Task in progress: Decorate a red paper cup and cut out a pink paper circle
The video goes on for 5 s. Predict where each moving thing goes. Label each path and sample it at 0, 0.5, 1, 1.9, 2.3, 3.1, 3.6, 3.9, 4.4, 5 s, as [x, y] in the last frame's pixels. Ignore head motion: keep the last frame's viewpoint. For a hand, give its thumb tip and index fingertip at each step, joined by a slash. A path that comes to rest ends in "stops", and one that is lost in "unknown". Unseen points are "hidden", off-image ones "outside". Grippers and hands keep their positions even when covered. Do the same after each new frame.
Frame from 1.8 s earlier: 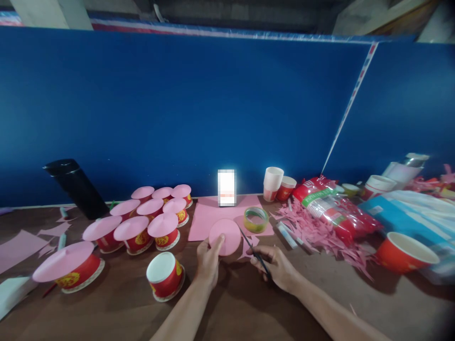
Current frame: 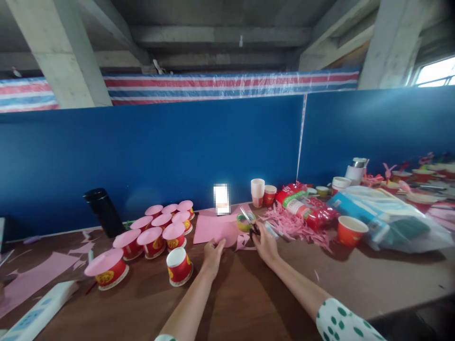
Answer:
pink paper circle: [226, 234] [216, 235] [217, 236] [218, 236] [218, 236] [218, 236] [219, 237] [220, 236] [229, 240] [229, 240]
black-handled scissors: [252, 225] [250, 243] [261, 252] [272, 255] [275, 244] [279, 264] [275, 261] [283, 266] stops
pink paper offcut: [243, 244] [243, 244] [243, 244] [263, 256] [265, 257] [274, 250] stops
left hand: [226, 240]/[225, 240] [217, 239]/[215, 239] unknown
right hand: [255, 233]/[254, 221] [258, 250]/[254, 238] [274, 253]/[272, 256] [283, 259]/[280, 257] [284, 253]/[281, 251] [290, 272]/[284, 267] [279, 267]/[278, 264] [247, 262]/[243, 249] [234, 241]/[237, 247] [243, 248]/[241, 242]

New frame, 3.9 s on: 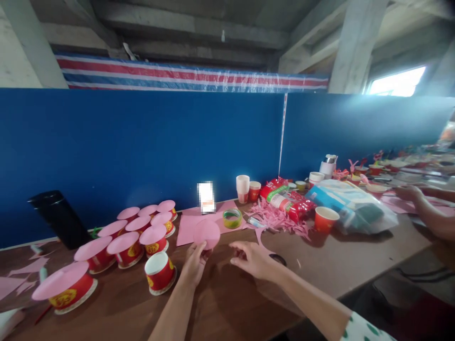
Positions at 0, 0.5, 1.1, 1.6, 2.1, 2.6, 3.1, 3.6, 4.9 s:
pink paper circle: [206, 235] [216, 238] [215, 238] [222, 248] [223, 245] [215, 240] [213, 234] [214, 238] [213, 234]
black-handled scissors: [274, 258] [274, 258] [274, 258] [267, 258] [268, 262] [261, 259] [248, 255] [244, 264] [224, 257]
left hand: [207, 241]/[206, 241] [216, 243]/[215, 241] [215, 243]/[214, 241] [220, 248]/[218, 240] [216, 244]/[217, 234] [213, 241]/[207, 234] [212, 240]/[208, 237] [211, 243]/[209, 237] [208, 238]/[206, 241]
right hand: [235, 258]/[231, 246] [221, 239]/[225, 244] [231, 245]/[228, 239] [278, 263]/[273, 262] [284, 270]/[274, 262] [270, 267]/[260, 261] [248, 266]/[243, 254] [245, 274]/[238, 258] [224, 266]/[223, 261]

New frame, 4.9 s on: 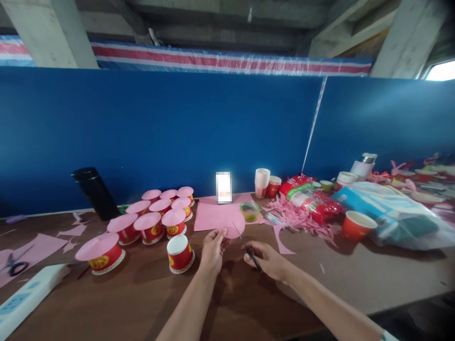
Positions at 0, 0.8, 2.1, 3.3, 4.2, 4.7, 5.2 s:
pink paper circle: [232, 224] [235, 224] [234, 226] [240, 226] [250, 226] [253, 237] [258, 241]
black-handled scissors: [247, 250] [248, 248] [298, 235] hidden hidden hidden [313, 236]
left hand: [228, 228]/[225, 230] [229, 229]/[227, 231] [229, 230]/[225, 231] [228, 230]/[226, 230] [236, 233]/[234, 232] [240, 240]/[233, 229] [239, 237]/[233, 229]
right hand: [243, 259]/[242, 253] [243, 256]/[242, 254] [302, 243]/[300, 237] [269, 220]/[264, 215] [274, 214]/[273, 211] [281, 220]/[279, 217] [276, 225]/[270, 223]

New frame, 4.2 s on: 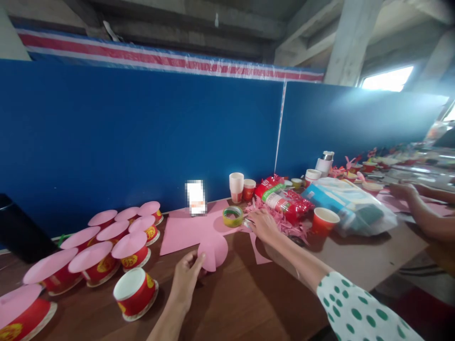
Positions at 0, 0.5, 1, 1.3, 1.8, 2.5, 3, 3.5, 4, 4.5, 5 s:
pink paper circle: [213, 251] [217, 264] [220, 273] stops
white and blue glue stick: [250, 224] [252, 225] [244, 234] [235, 268] [252, 288] [248, 255] [244, 257] [250, 252] [247, 258] stops
small translucent glue cap: hidden hidden hidden [225, 268] [198, 311] [210, 266] [215, 251] [216, 248] [210, 265] [209, 258] [203, 250]
left hand: [207, 253]/[207, 250] [212, 260]/[206, 247] [210, 258]/[204, 248] [229, 273]/[230, 261] [199, 315]/[197, 317] [212, 272]/[216, 269] [218, 255]/[219, 249] [220, 253]/[218, 244] [215, 269]/[218, 267] [208, 261]/[212, 259] [205, 250]/[207, 241]
right hand: [249, 221]/[248, 218] [257, 227]/[255, 224] [250, 236]/[244, 233] [242, 263]/[237, 269] [256, 289]/[252, 290] [247, 254]/[245, 257] [244, 249]/[244, 257] [252, 242]/[252, 251] [248, 255]/[244, 256] stops

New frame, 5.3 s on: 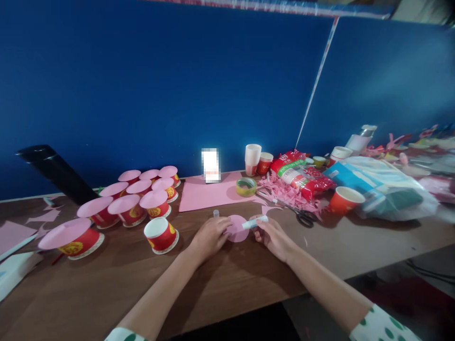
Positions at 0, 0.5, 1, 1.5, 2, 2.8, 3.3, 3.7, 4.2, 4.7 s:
pink paper circle: [236, 228] [225, 232] [219, 233] stops
white and blue glue stick: [255, 223] [242, 234] [233, 244] [231, 227] [234, 229] [233, 232] [233, 226] [235, 226] [230, 231] [228, 229]
left hand: [229, 233]/[234, 225] [227, 232]/[234, 228] [226, 232]/[234, 229] [226, 233]/[234, 230] [224, 233]/[233, 229] [226, 233]/[233, 227] [227, 233]/[234, 228] [226, 232]/[233, 229] [225, 234]/[234, 230] [219, 233]/[229, 215]
right hand: [257, 221]/[253, 220] [244, 237]/[238, 231] [237, 243]/[226, 239] [232, 233]/[227, 231] [231, 226]/[233, 230] [234, 234]/[231, 231] [233, 230]/[231, 228] [236, 225]/[237, 227] [232, 231]/[229, 230] [229, 232]/[224, 227]

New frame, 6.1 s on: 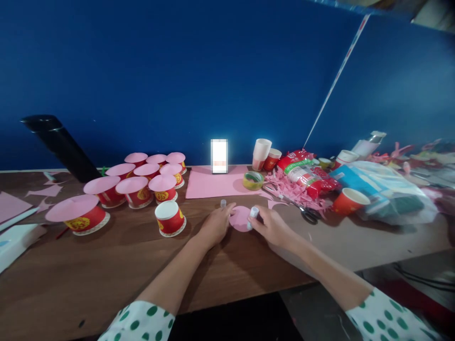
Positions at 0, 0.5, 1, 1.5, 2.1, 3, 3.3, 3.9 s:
pink paper circle: [241, 219] [241, 219] [240, 218] [237, 225] [236, 222] [245, 196] [242, 199] [241, 199]
white and blue glue stick: [252, 217] [251, 218] [247, 218] [283, 203] [289, 206] stops
left hand: [229, 216]/[236, 204] [229, 215]/[236, 204] [228, 218]/[236, 205] [233, 220]/[239, 208] [226, 213]/[231, 206] [243, 199]/[239, 195] [240, 200]/[237, 203] [240, 201]/[235, 201]
right hand: [251, 218]/[254, 222] [250, 214]/[250, 221] [246, 221]/[245, 222] [285, 208]/[283, 201] [246, 227]/[246, 215] [253, 200]/[256, 203] [247, 203]/[245, 204] [246, 202]/[246, 203]

